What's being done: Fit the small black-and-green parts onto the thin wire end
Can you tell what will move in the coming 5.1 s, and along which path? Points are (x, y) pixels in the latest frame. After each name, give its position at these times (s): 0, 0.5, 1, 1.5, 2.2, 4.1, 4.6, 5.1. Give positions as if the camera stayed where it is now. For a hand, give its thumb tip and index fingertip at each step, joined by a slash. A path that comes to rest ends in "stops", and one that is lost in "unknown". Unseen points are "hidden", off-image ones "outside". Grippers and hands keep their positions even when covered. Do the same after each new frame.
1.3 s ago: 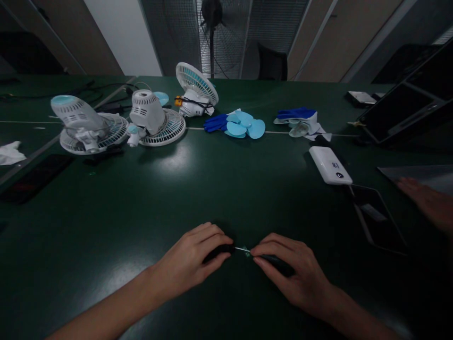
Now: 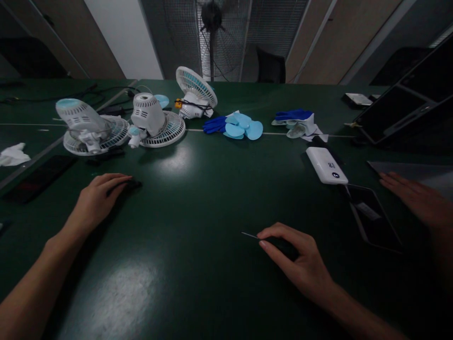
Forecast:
left hand: (126, 186)/(130, 179) (122, 184)/(118, 178) (128, 186)/(125, 178) (130, 186)/(125, 180) (131, 189)/(128, 183) unknown

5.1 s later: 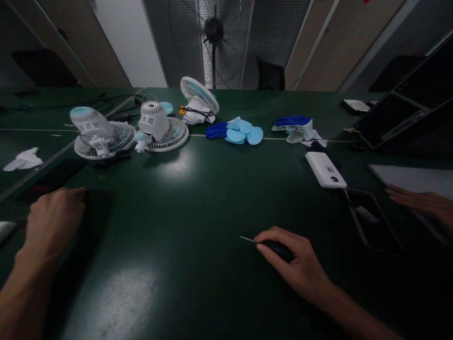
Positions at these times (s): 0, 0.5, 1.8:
right hand: (260, 246)/(255, 244) (262, 242)/(258, 241) (258, 256)/(252, 257)

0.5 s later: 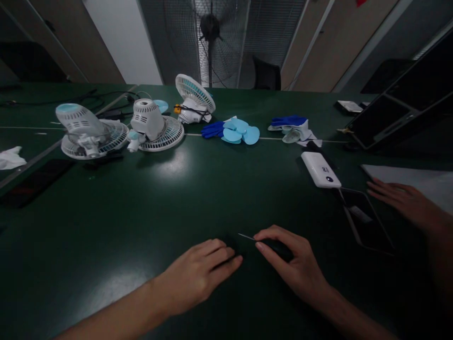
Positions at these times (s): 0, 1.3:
black-handled tool with thin metal tip: (273, 246) (269, 258)
small black-and-green part: (229, 246) (222, 252)
left hand: (226, 271)/(245, 258) (222, 257)/(229, 249)
right hand: (259, 244)/(255, 243) (256, 259)/(250, 260)

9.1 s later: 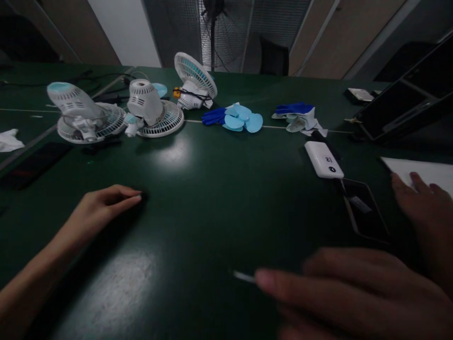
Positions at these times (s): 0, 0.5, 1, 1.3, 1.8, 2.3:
black-handled tool with thin metal tip: (290, 288) (271, 230) (266, 228) (268, 224) (274, 219) (274, 221)
small black-and-green part: (142, 195) (222, 222) (222, 224) (222, 224) (206, 226) (108, 171)
left hand: (146, 198)/(143, 197) (227, 228)/(234, 220) (227, 228)/(232, 223) (228, 229)/(233, 224) (198, 228)/(210, 223) (114, 177)/(112, 171)
right hand: (312, 246)/(302, 226) (258, 231)/(252, 223) (254, 231)/(247, 223) (256, 226)/(251, 224) (261, 219)/(257, 216) (260, 220)/(256, 216)

